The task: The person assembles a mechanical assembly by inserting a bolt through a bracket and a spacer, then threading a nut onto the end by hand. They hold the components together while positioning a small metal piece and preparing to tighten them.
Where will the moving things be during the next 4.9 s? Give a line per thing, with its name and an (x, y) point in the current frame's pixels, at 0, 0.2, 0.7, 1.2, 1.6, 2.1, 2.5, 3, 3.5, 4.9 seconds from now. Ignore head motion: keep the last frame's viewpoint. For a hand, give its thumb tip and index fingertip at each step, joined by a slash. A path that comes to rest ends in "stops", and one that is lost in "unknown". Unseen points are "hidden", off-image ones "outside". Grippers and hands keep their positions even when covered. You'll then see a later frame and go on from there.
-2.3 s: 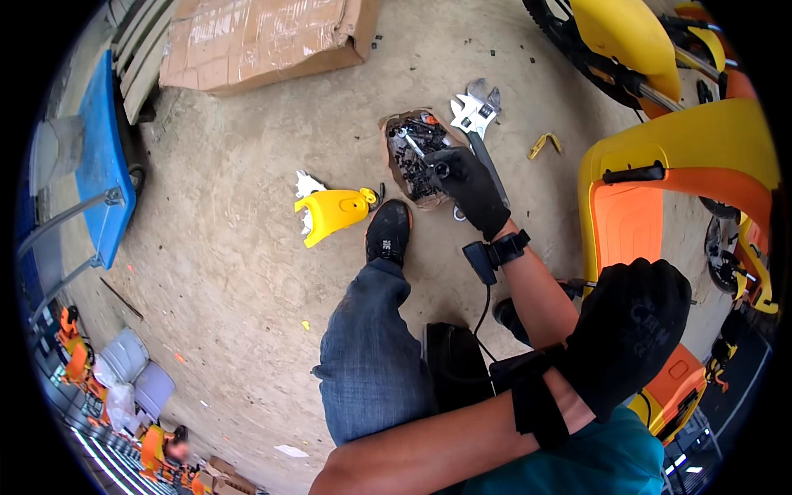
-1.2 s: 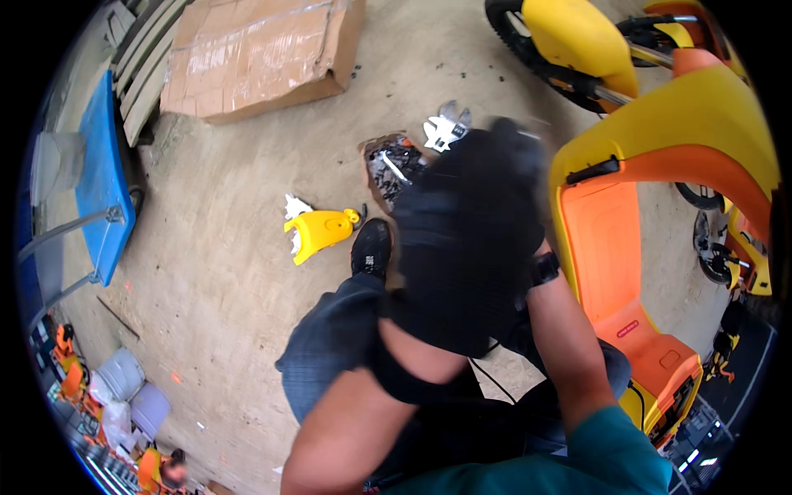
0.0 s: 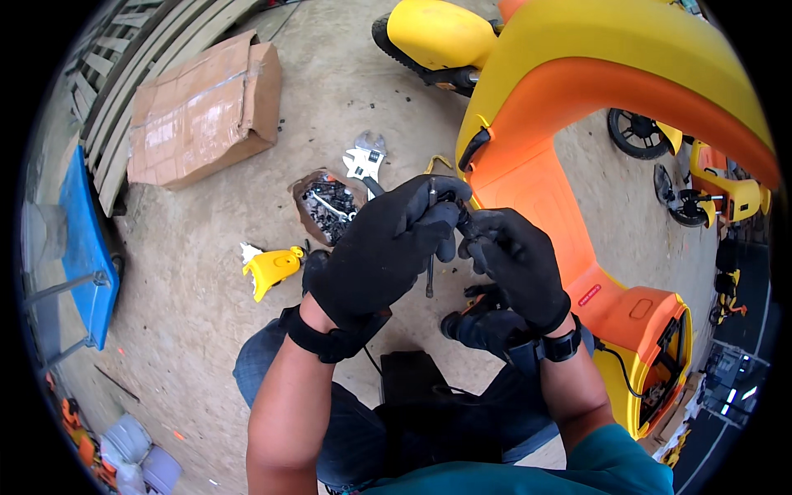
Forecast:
long metal screwdriver bit: (431, 254) (426, 245) (406, 231) (421, 241) (448, 257) (445, 264) (446, 272) (453, 269) (452, 279) (442, 286)
black socket: (460, 218) (460, 218) (428, 194) (446, 205) (467, 223) (473, 238) (487, 246) (488, 239) (490, 250) (494, 243)
short metal socket adapter shank: (466, 234) (464, 229) (457, 213) (472, 224) (482, 233) (494, 243) (508, 248) (517, 238) (514, 248) (511, 243)
left hand: (445, 216)/(469, 194) (444, 202)/(459, 189) (400, 175)/(422, 188) (418, 181)/(443, 190) (461, 214)/(472, 207) (472, 219)/(472, 219) (476, 236)/(473, 242) (474, 223)/(471, 249) (477, 241)/(474, 261) (484, 232)/(488, 247)
right hand: (478, 247)/(469, 221) (477, 244)/(471, 233) (485, 238)/(480, 233) (489, 238)/(483, 233) (475, 240)/(471, 223) (475, 254)/(478, 228) (484, 265)/(489, 234) (497, 258)/(498, 226) (496, 266)/(497, 238) (516, 250)/(510, 236)

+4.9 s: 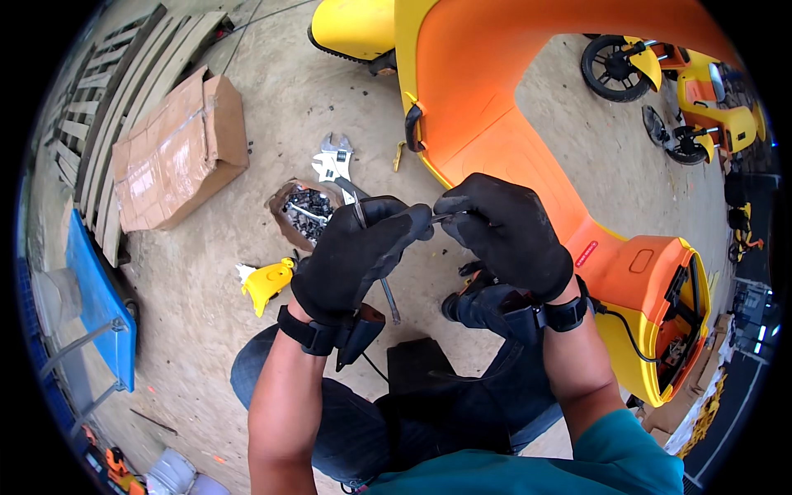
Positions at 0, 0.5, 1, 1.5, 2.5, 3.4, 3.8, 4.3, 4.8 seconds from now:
long metal screwdriver bit: (381, 275) (388, 283) (389, 289) (387, 285) (415, 284) (430, 289) (435, 303) (425, 287) (424, 296)
black socket: (429, 220) hidden hidden hidden (445, 215) (471, 210) (482, 206) (469, 197) (478, 218)
short metal socket adapter shank: (450, 217) (451, 221) hidden hidden hidden (501, 173) (509, 175) (498, 180) (514, 207)
left hand: (412, 211)/(427, 226) (417, 217)/(426, 227) (428, 226)/(438, 229) (419, 226)/(435, 221) (434, 229)/(447, 212) (444, 248)/(457, 209) (461, 238)/(471, 237) (439, 209)/(453, 217) (446, 206)/(462, 241)
right hand: (458, 222)/(447, 209) (439, 247)/(427, 207) (435, 253)/(432, 221) (462, 220)/(452, 216) (465, 192)/(460, 201) (485, 196)/(473, 177) (492, 196)/(478, 181) (462, 212)/(458, 192) (489, 230)/(482, 199)

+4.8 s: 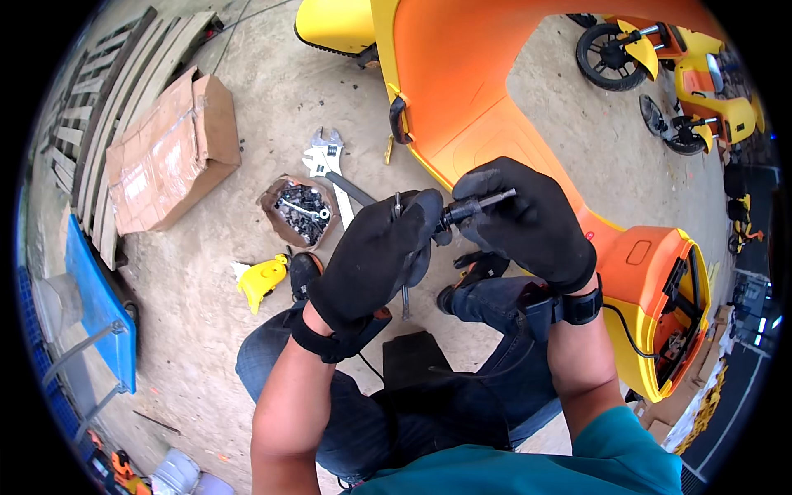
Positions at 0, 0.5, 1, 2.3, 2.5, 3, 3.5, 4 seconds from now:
long metal screwdriver bit: (405, 292) (396, 201) (405, 224) (389, 270) (385, 274) (381, 271) (389, 281) (384, 284)
black socket: (459, 210) (441, 224) (442, 239) (377, 203) (372, 206) (370, 203) (412, 218) (407, 214)
short metal socket adapter shank: (497, 198) hidden hidden (426, 211) (426, 215) (431, 214) (432, 221) hidden
left hand: (425, 199)/(444, 235) (424, 218)/(420, 201) (431, 219)/(434, 206) (413, 194)/(405, 204) (406, 193)/(403, 205) (394, 192)/(401, 203) (405, 217)/(403, 188) (386, 223)/(393, 183)
right hand: (471, 222)/(463, 190) (450, 238)/(454, 213) (453, 271)/(438, 232) (442, 221)/(440, 212) (441, 229)/(442, 220) (422, 235)/(422, 209) (419, 236)/(425, 205) (410, 232)/(416, 204)

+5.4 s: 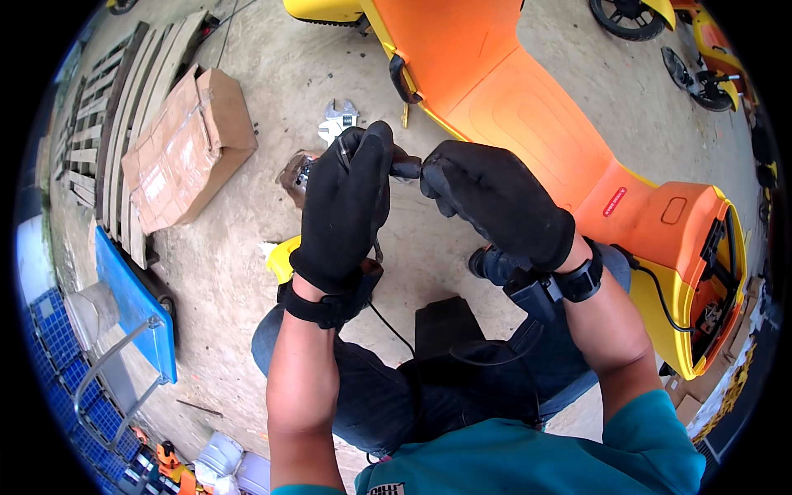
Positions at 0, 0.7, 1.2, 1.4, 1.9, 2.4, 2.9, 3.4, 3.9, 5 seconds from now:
long metal screwdriver bit: (375, 245) (369, 246) (393, 254) (394, 259) (391, 273) (390, 259) (382, 249) (351, 247) (317, 251) (379, 208)
black socket: (405, 168) (410, 173) (428, 175) (427, 179) (423, 190) (390, 182) (416, 176) (386, 175) (337, 164) (408, 201)
short metal socket adapter shank: hidden (434, 171) (465, 170) (460, 175) (446, 188) (448, 181) (430, 172) (436, 163) (423, 167) hidden
left hand: (383, 172)/(400, 139) (389, 183)/(402, 132) (399, 196)/(406, 132) (404, 200)/(412, 134) (411, 201)/(409, 159) (414, 183)/(419, 175) (403, 154)/(415, 175) (348, 155)/(383, 166) (279, 158)/(332, 178) (430, 210)/(408, 175)
right hand: (437, 175)/(433, 191) (444, 181)/(449, 182) (446, 191)/(445, 164) (452, 199)/(442, 165) (430, 214)/(424, 171) (424, 211)/(424, 171) (442, 181)/(438, 163) (459, 169)/(445, 151) (441, 172)/(435, 167) (421, 162)/(403, 168)

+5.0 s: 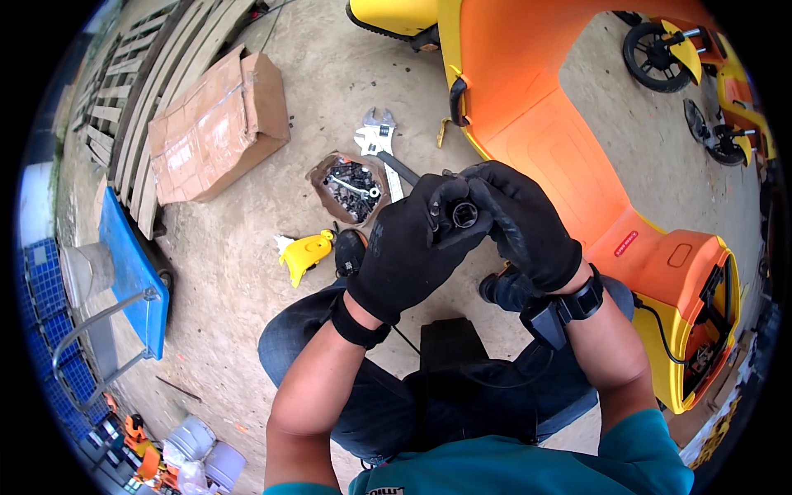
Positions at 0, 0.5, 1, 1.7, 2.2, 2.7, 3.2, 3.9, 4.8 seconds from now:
long metal screwdriver bit: (434, 218) (424, 224) (392, 232) (331, 197) (373, 182) (391, 177) (423, 142) (417, 151) (419, 148)
black socket: (463, 215) (451, 215) (404, 185) (330, 159) (384, 157) (376, 134) (355, 130) (345, 144) (367, 140)
left hand: (480, 227)/(466, 192) (468, 223)/(451, 190) (416, 180)/(414, 170) (327, 181)/(312, 131) (378, 190)/(376, 143) (348, 140)/(371, 126) (319, 132)/(350, 120) (372, 151)/(389, 135) (389, 149)/(403, 132)
right hand: (478, 182)/(458, 185) (479, 180)/(467, 183) (471, 184)/(468, 187) (406, 199)/(399, 197) (415, 212)/(402, 216) (444, 202)/(429, 211) (464, 180)/(437, 188) (447, 206)/(425, 198) (449, 200)/(423, 195)

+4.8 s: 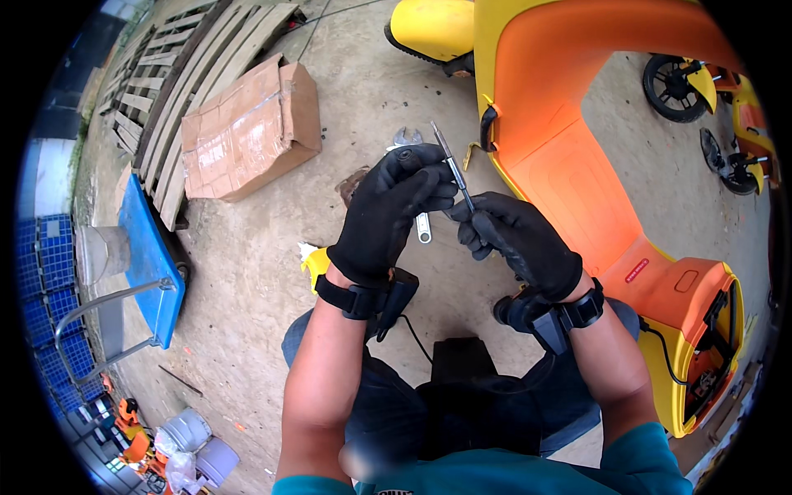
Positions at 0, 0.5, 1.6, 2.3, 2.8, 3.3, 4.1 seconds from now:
long metal screwdriver bit: (454, 170) (441, 187) (436, 176) (431, 172) (423, 171) (423, 175) (411, 177)
black socket: (407, 158) (384, 165) (388, 174) (374, 169) (362, 167) (365, 168) (357, 169)
left hand: (427, 169)/(440, 154) (414, 159)/(424, 156) (425, 164)/(437, 160) (410, 156)/(425, 152) (402, 155)/(415, 158) (402, 158)/(417, 160) (394, 156)/(408, 161)
right hand: (477, 218)/(454, 212) (478, 224)/(464, 219) (488, 204)/(473, 223) (502, 196)/(477, 224) (497, 191)/(473, 222) (479, 218)/(473, 229) (481, 213)/(466, 221)

